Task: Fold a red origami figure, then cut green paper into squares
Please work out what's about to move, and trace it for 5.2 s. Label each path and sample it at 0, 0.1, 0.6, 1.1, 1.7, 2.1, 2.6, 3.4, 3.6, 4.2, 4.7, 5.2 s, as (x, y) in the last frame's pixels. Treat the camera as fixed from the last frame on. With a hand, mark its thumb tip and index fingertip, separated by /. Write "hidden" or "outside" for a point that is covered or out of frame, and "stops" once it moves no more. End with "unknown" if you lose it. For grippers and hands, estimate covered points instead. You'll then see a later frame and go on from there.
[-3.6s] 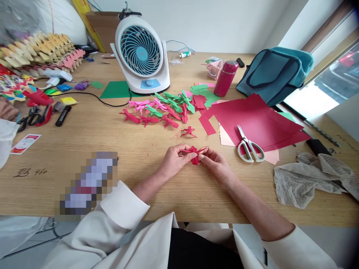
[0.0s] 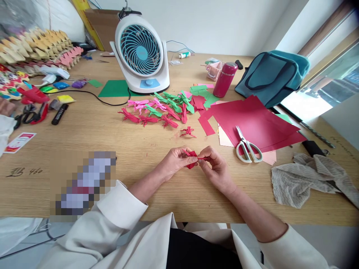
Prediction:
right hand: (200, 160)/(198, 162) (200, 160)/(198, 161) (200, 160)/(197, 161) (200, 158)/(197, 160) (200, 157)/(200, 159) (204, 152)/(199, 159) (199, 156)/(199, 161) (198, 157)/(201, 163) (198, 157)/(201, 163) (200, 160)/(200, 163) stops

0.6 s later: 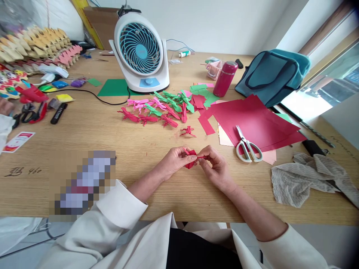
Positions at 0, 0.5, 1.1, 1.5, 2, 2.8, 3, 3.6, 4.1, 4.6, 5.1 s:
right hand: (200, 159)/(197, 161) (200, 158)/(197, 160) (200, 156)/(200, 158) (204, 152)/(199, 159) (199, 156)/(199, 161) (198, 157)/(201, 163) (198, 157)/(201, 162) (200, 160)/(200, 163) (198, 161)/(199, 163) stops

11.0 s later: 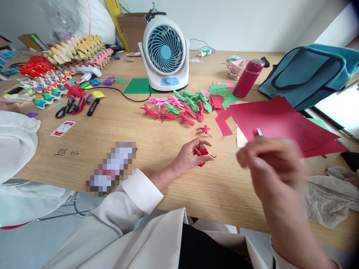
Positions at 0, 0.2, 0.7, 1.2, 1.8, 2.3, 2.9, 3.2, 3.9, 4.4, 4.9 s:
red origami figure: (203, 156) (203, 157) (208, 155) (208, 155) (209, 152) (210, 152) (210, 154) (210, 152) (208, 149) (207, 151) (205, 151)
left hand: (217, 159)/(210, 148) (216, 160)/(207, 144) (213, 157)/(209, 150) (211, 154)/(208, 153) (211, 151)/(204, 152) (212, 152)/(210, 151) (212, 156)/(207, 153) (211, 154)/(205, 151) stops
right hand: (243, 158)/(239, 152) (214, 151)/(211, 149) (212, 150)/(213, 154) (212, 150)/(212, 153) (207, 154)/(208, 155) (209, 156)/(209, 155) (210, 158)/(212, 157) (209, 155)/(212, 154) (208, 155)/(206, 152) (209, 153)/(205, 157) (208, 153)/(207, 158)

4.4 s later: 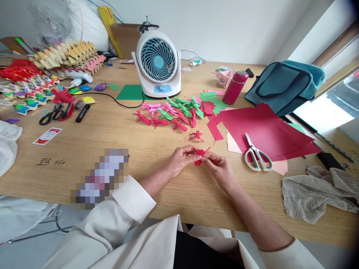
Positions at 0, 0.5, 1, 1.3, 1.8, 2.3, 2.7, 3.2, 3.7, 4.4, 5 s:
left hand: (205, 157)/(204, 153) (203, 157)/(201, 158) (202, 154)/(200, 155) (203, 155)/(200, 157) (205, 158)/(201, 157) (204, 159)/(200, 159) (204, 158)/(201, 157) (202, 158)/(200, 157) (205, 162)/(201, 162) stops
right hand: (201, 158)/(197, 162) (200, 158)/(200, 163) (203, 156)/(205, 149) (205, 154)/(204, 153) (204, 157)/(205, 158) (205, 158)/(204, 160) (206, 156)/(205, 157) (208, 157)/(205, 158) (205, 158)/(206, 163) stops

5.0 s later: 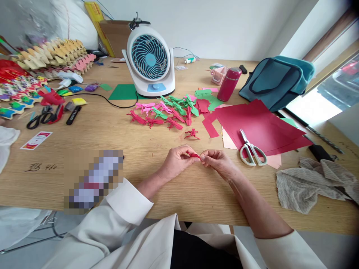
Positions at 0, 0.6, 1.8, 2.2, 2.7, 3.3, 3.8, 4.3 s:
left hand: (201, 159)/(197, 158) (202, 159)/(196, 157) (200, 160)/(196, 159) (202, 159)/(195, 158) (198, 159)/(200, 151) (198, 159)/(199, 160) (199, 160)/(196, 163) (199, 159)/(199, 160)

